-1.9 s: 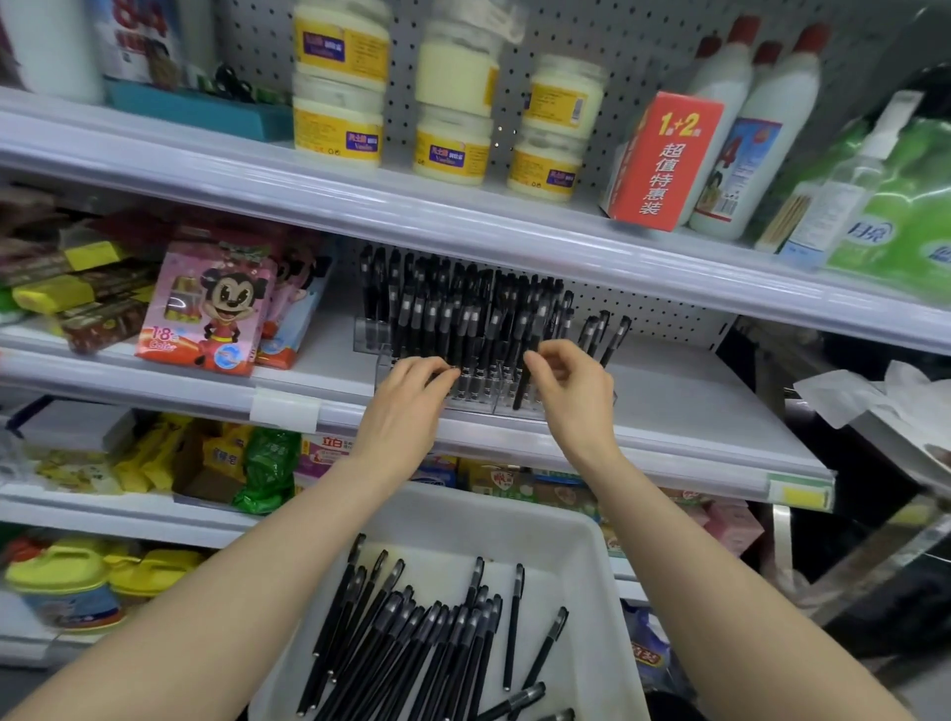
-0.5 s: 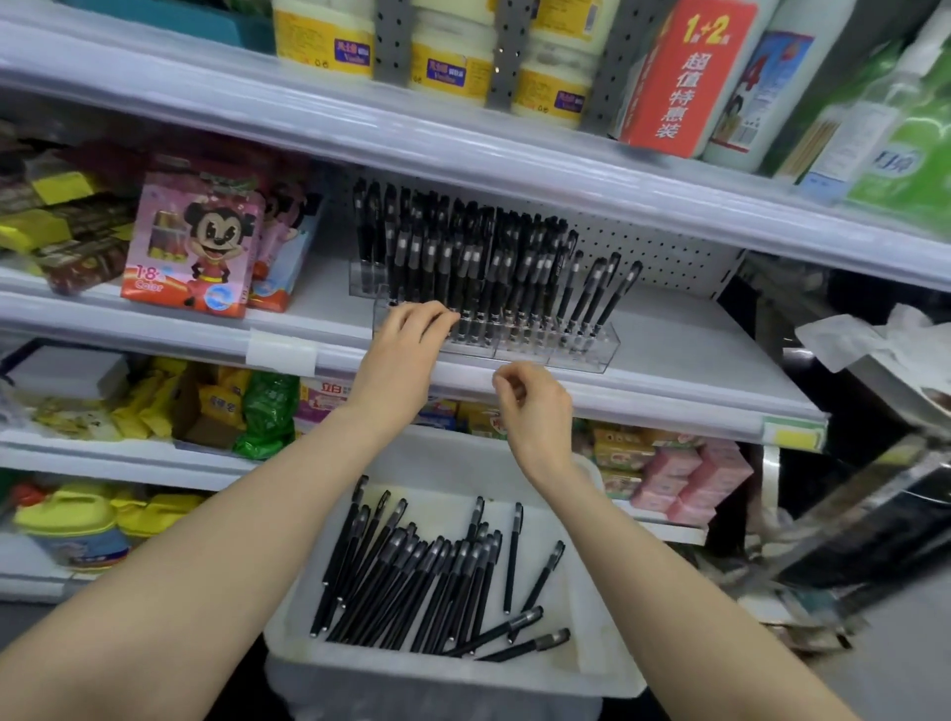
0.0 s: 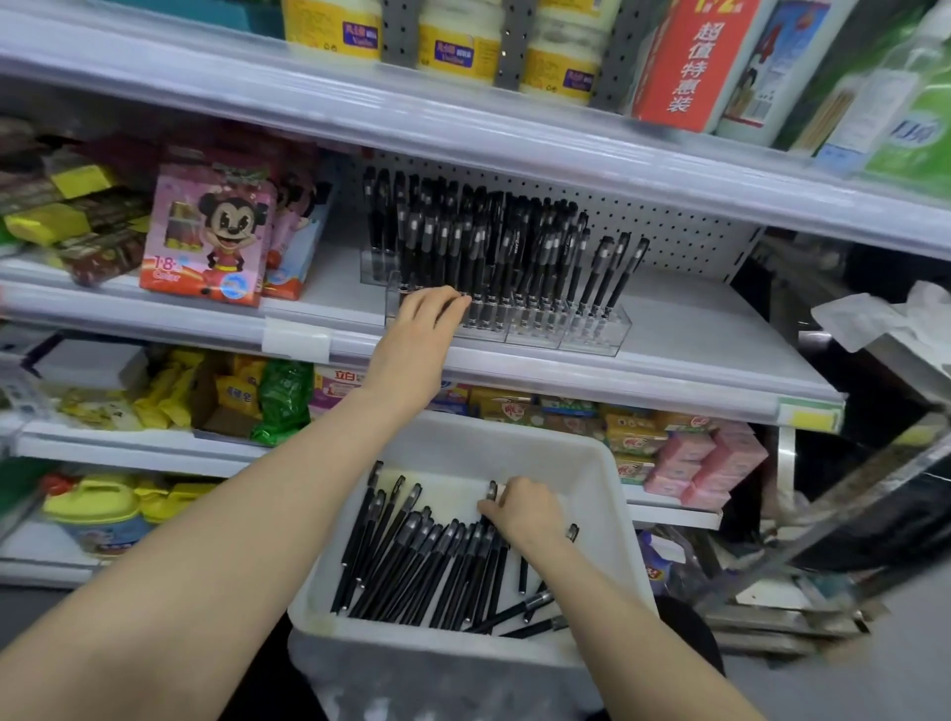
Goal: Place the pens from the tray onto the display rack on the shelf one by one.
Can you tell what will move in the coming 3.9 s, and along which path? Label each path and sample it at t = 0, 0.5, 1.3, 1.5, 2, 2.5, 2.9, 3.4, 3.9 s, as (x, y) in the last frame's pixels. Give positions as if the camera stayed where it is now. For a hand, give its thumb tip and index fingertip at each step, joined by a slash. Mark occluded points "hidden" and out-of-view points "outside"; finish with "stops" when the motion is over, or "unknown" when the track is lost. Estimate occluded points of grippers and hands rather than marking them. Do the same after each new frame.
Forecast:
black capped pen: (486, 513) (488, 453) (572, 256) (550, 258) (538, 278) hidden hidden hidden hidden
black capped pen: hidden hidden hidden hidden hidden hidden hidden (427, 575) (441, 506)
left hand: (424, 361)/(459, 300) (428, 354)/(459, 306) (450, 351)/(477, 303) (453, 350)/(478, 303) (451, 351)/(478, 301) (456, 461)/(465, 448) (462, 514)/(447, 509) (468, 535)/(457, 523) (456, 449)/(459, 445)
right hand: (484, 499)/(507, 517) (495, 418)/(498, 423) (573, 243)/(575, 244) (545, 252)/(546, 249) (538, 262)/(539, 259) (500, 423)/(497, 419) (494, 476)/(493, 476) (496, 467)/(490, 468) (459, 474)/(457, 478)

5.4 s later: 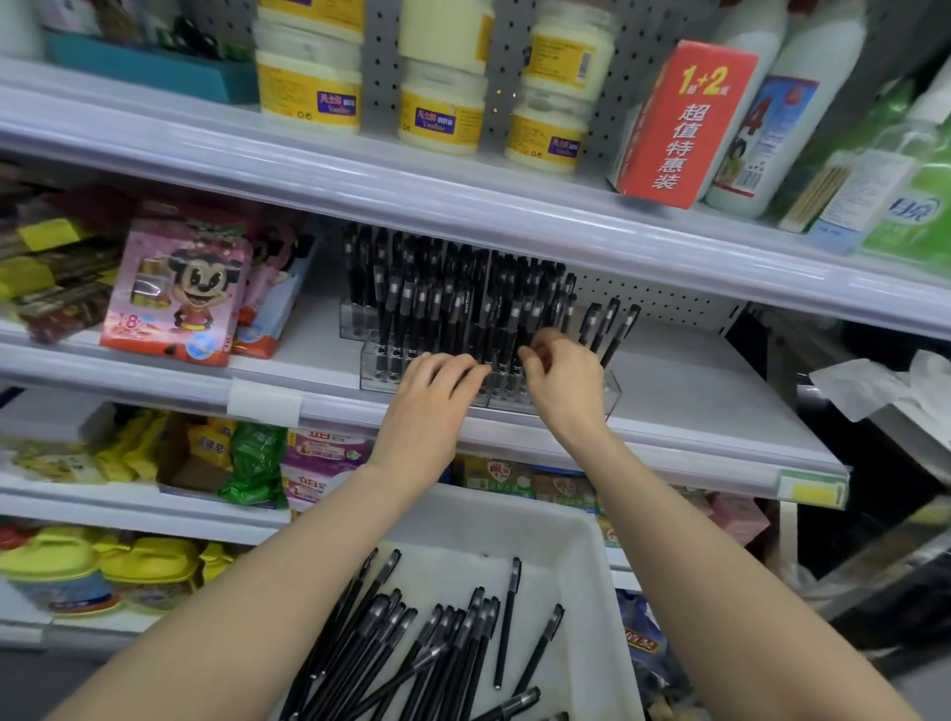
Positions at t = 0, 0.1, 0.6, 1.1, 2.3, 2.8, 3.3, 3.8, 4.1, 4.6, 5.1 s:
black capped pen: hidden hidden hidden (365, 651) (511, 452) (576, 321) (544, 339) (539, 341) hidden hidden hidden
black capped pen: hidden hidden hidden hidden hidden hidden hidden hidden hidden (379, 654) (398, 591)
left hand: (437, 416)/(477, 368) (436, 416)/(476, 367) (436, 448)/(463, 407) (391, 572)/(395, 552) (461, 417)/(482, 373) (441, 416)/(474, 367) (445, 420)/(474, 368) (442, 418)/(475, 366) (446, 419)/(473, 375) (408, 603)/(406, 593) (431, 522)/(439, 515)
right hand: (528, 343)/(529, 347) (527, 346)/(527, 349) (522, 408)/(517, 399) (466, 560)/(461, 561) (507, 467)/(509, 466) (572, 325)/(573, 325) (542, 353)/(543, 353) (538, 360)/(541, 356) (538, 396)/(534, 384) (467, 559)/(461, 555) (456, 550)/(449, 547)

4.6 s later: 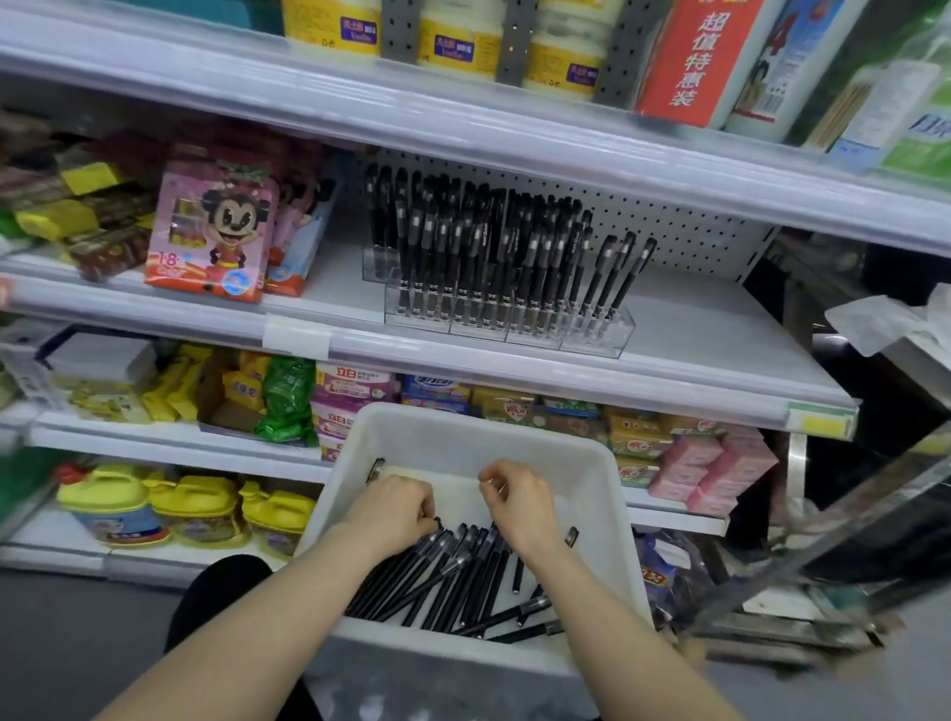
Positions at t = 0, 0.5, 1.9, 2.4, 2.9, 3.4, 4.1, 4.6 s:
black capped pen: (409, 562) (425, 506) (589, 261) (571, 279) hidden hidden hidden hidden
black capped pen: hidden hidden hidden hidden hidden (410, 569) (412, 533) (516, 398)
left hand: (433, 519)/(431, 512) (453, 448)/(461, 441) (461, 348)/(497, 300) (460, 350)/(498, 301) (458, 368)/(492, 325) (441, 528)/(443, 518) (458, 486)/(453, 479) (502, 345)/(511, 331)
right hand: (487, 483)/(481, 480) (477, 474)/(471, 472) (581, 273)/(581, 277) (568, 293)/(571, 299) (547, 378)/(541, 371) (501, 483)/(494, 485) (485, 481)/(480, 480) (511, 413)/(511, 411)

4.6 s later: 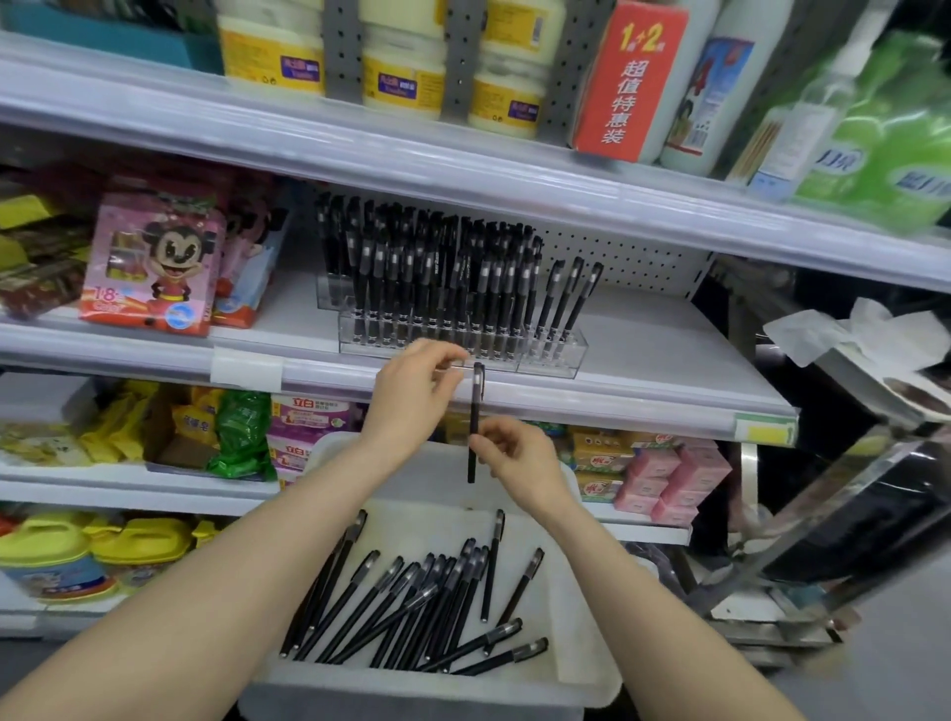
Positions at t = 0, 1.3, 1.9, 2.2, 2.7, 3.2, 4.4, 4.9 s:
black capped pen: (474, 422) (538, 303) hidden hidden hidden hidden hidden hidden
black capped pen: (490, 565) (490, 565) (490, 565) (490, 565) (490, 556) (526, 415) (557, 294) (539, 298)
left hand: (458, 371)/(466, 357) (424, 384)/(463, 328) (422, 435)/(446, 401) (384, 524)/(396, 491) (384, 531)/(390, 499) (442, 391)/(471, 346) (445, 368)/(468, 328) (434, 358)/(447, 325)
right hand: (470, 438)/(470, 436) (537, 321)/(537, 325) (500, 401)/(496, 396) (485, 517)/(492, 504) (491, 526)/(502, 499) (524, 387)/(520, 377) (560, 303)/(563, 291) (548, 302)/(545, 293)

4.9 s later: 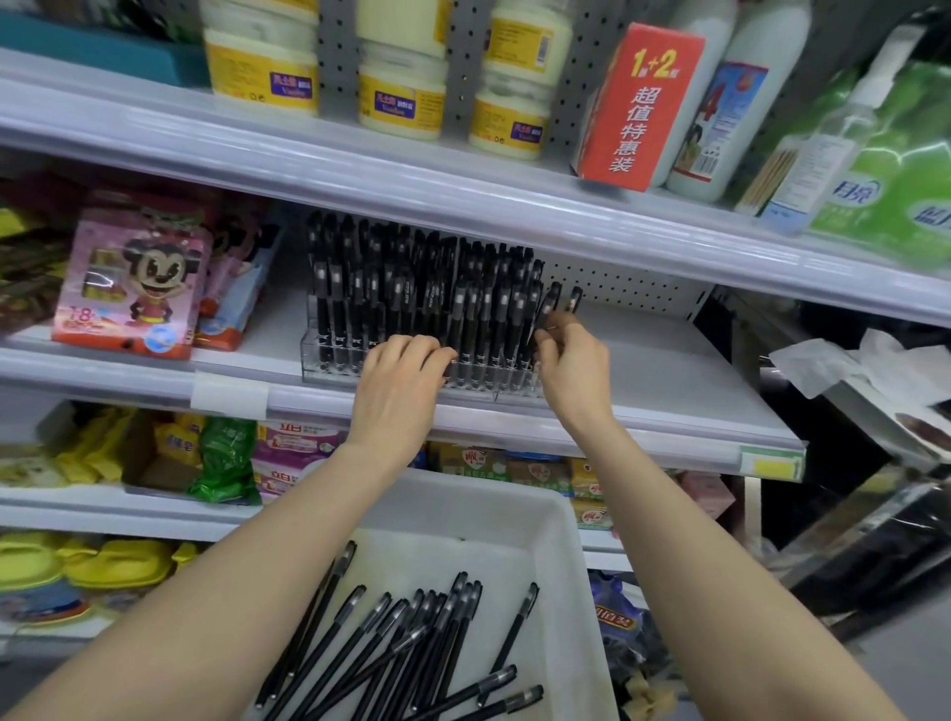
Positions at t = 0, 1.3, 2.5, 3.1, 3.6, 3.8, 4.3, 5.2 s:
black capped pen: hidden hidden (442, 557) (551, 392) (573, 318) (564, 313) (543, 339) hidden
black capped pen: hidden hidden hidden (400, 565) (455, 431) (459, 426) (465, 422) (526, 383)
left hand: (428, 385)/(443, 352) (432, 628)/(425, 567) (423, 500)/(423, 497) (430, 536)/(424, 531) (474, 396)/(470, 387) (476, 392)/(472, 383) (482, 387)/(479, 376) (466, 456)/(468, 447)
right hand: (548, 330)/(546, 320) (466, 529)/(459, 527) (430, 540)/(435, 549) (549, 374)/(546, 395) (581, 304)/(578, 305) (568, 302)/(568, 301) (544, 338)/(549, 338) (521, 400)/(525, 384)

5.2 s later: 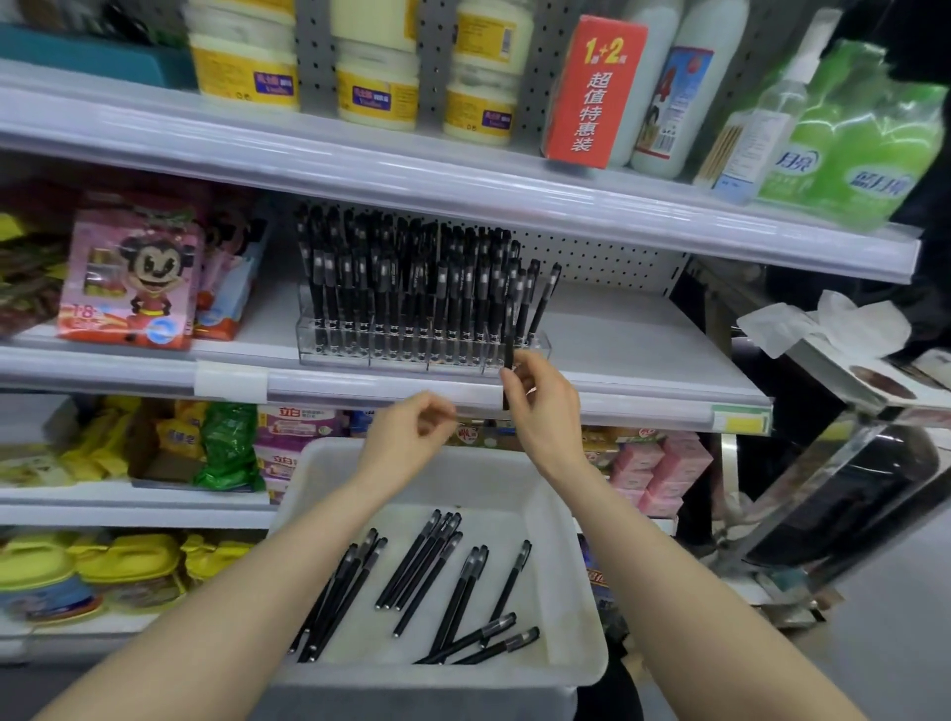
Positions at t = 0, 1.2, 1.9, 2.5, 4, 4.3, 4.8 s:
black capped pen: (508, 354) (545, 291) (539, 308) stops
black capped pen: (407, 559) (407, 559) (406, 552) (408, 531) (424, 363) (360, 304) (294, 265)
black capped pen: (419, 562) (419, 562) (419, 562) (419, 562) (416, 536) (373, 518) (363, 518)
left hand: (456, 424)/(458, 416) (414, 526)/(428, 510) (417, 525)/(426, 509) (419, 499)/(425, 484) (402, 528)/(414, 514) (372, 514)/(378, 506) (359, 511)/(371, 497)
right hand: (505, 369)/(508, 355) (547, 296)/(549, 289) (539, 321)/(537, 323) (540, 327)/(550, 318) (435, 382)/(431, 374) (377, 324)/(379, 312) (310, 278)/(318, 280)

